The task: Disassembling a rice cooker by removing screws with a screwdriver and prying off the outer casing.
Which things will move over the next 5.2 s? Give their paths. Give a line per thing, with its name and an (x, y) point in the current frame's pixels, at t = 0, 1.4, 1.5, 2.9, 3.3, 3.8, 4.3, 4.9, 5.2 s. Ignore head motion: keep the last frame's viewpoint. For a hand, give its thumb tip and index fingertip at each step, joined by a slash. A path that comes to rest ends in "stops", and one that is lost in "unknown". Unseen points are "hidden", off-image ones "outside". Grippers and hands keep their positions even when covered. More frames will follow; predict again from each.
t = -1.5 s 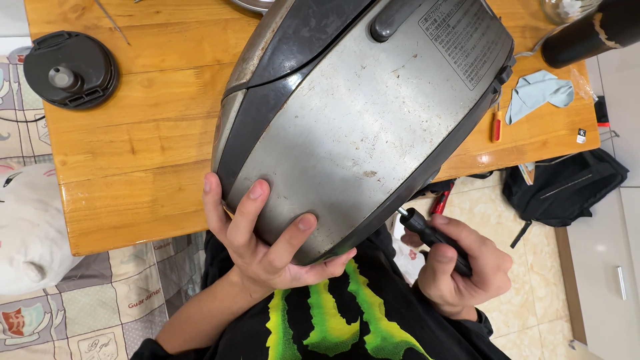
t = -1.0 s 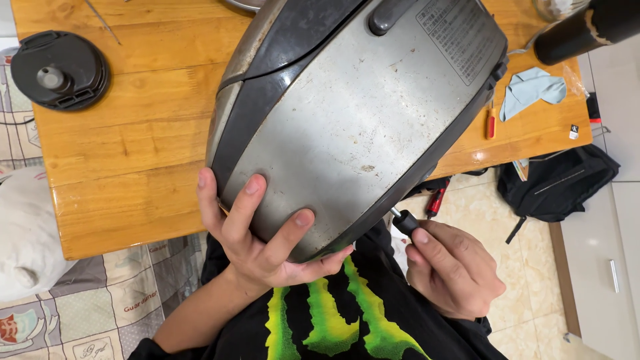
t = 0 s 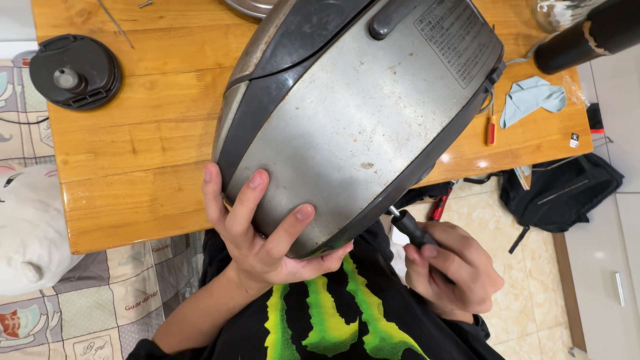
right hand: (410, 247)/(430, 250) (429, 245)/(453, 263) (415, 241)/(447, 270) (430, 258)/(455, 258) (425, 254)/(455, 251) (431, 236)/(459, 256) (420, 239)/(464, 262) (441, 252)/(461, 258) (419, 244)/(463, 261)

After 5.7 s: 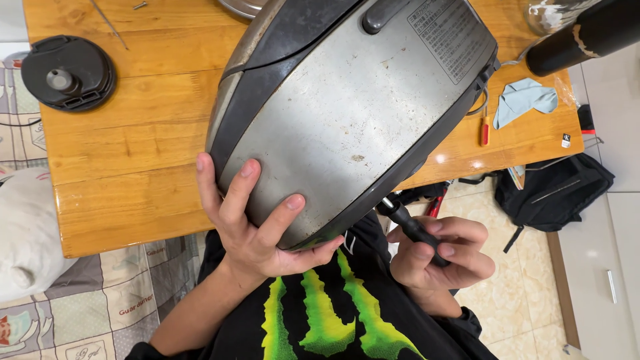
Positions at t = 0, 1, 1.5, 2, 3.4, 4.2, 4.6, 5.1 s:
silver and dark gray rice cooker: (345, 107) (344, 106) (346, 105) (343, 102) (318, 105) (329, 113) (335, 113) (336, 116)
black-handled screwdriver: (414, 229) (417, 229) (433, 233) (443, 233) (476, 223) (459, 152) (453, 145) (438, 142)
left hand: (342, 243)/(299, 198) (343, 241)/(299, 197) (344, 240)/(302, 195) (340, 239)/(295, 191) (265, 209)/(207, 169) (319, 259)/(280, 233) (332, 259)/(305, 233) (298, 260)/(243, 221)
right hand: (425, 243)/(450, 250) (417, 244)/(452, 263) (449, 253)/(476, 274) (467, 251)/(488, 270) (485, 237)/(513, 257) (453, 152)/(471, 165) (446, 144)/(461, 153) (420, 134)/(422, 131)

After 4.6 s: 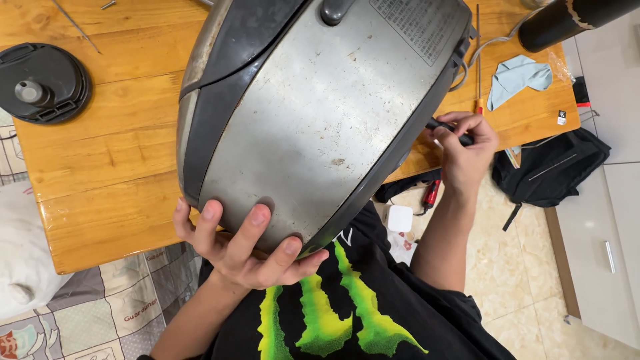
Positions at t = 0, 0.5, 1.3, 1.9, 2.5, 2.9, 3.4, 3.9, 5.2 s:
silver and dark gray rice cooker: (320, 108) (321, 110) (329, 112) stops
black-handled screwdriver: (447, 130) (431, 128) hidden hidden hidden hidden hidden (435, 131) (435, 131)
left hand: (328, 258)/(296, 236) (293, 262)/(230, 230) (297, 254)/(237, 254) (289, 251)/(228, 239) (286, 249)/(228, 236) (252, 250)/(194, 238) (247, 246)/(192, 234) (246, 242)/(192, 230) (244, 234)/(195, 219)
right hand: (439, 130)/(455, 138) (412, 121)/(414, 118) (405, 119)/(415, 113) (409, 121)/(419, 114) (404, 120)/(416, 112) (408, 120)/(418, 112) (402, 118)/(414, 110) (404, 119)/(416, 112) (400, 119)/(411, 118)

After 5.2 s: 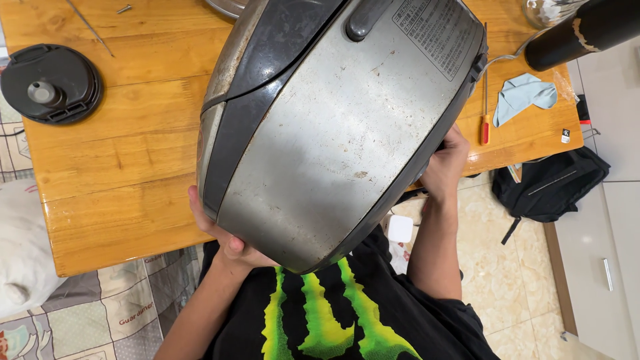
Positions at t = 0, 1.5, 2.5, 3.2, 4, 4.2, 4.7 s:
left hand: (247, 242)/(199, 226) (301, 261)/(239, 255) (296, 255)/(244, 242) (299, 257)/(239, 262) (289, 250)/(239, 257) (288, 252)/(236, 262) (285, 250)/(230, 253)

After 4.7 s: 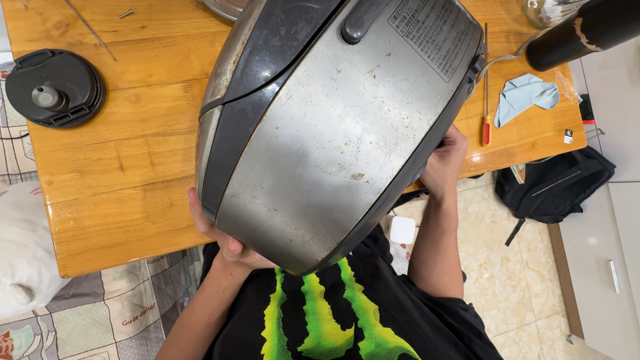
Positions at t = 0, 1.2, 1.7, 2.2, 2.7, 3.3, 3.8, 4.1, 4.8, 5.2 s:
left hand: (285, 251)/(230, 254) (290, 253)/(230, 266) (283, 250)/(233, 263) (276, 251)/(232, 262) (300, 255)/(237, 263) (301, 250)/(239, 260) (299, 243)/(241, 257) (278, 247)/(223, 260) (315, 259)/(279, 242) (237, 263)/(199, 200)

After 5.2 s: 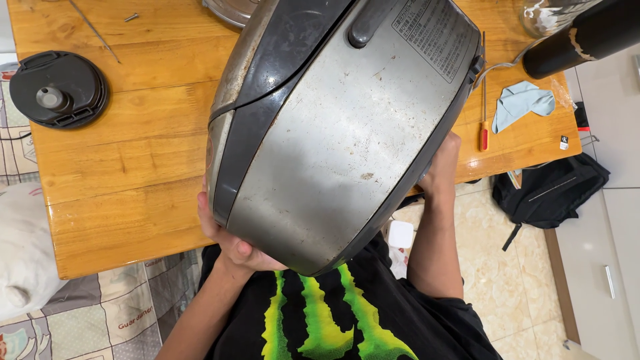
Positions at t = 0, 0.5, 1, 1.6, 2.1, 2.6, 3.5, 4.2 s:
left hand: (237, 264)/(200, 201) (301, 269)/(243, 240) (304, 258)/(252, 241) (302, 259)/(255, 240) (301, 257)/(255, 240) (300, 261)/(257, 243) (295, 256)/(252, 242) (285, 257)/(251, 242)
right hand: (414, 132)/(421, 150) (419, 130)/(423, 146) (419, 133)/(422, 143) (417, 133)/(418, 133) (420, 134)/(420, 132) (420, 136)/(420, 137) (423, 134)/(421, 139) (423, 135)/(419, 143)

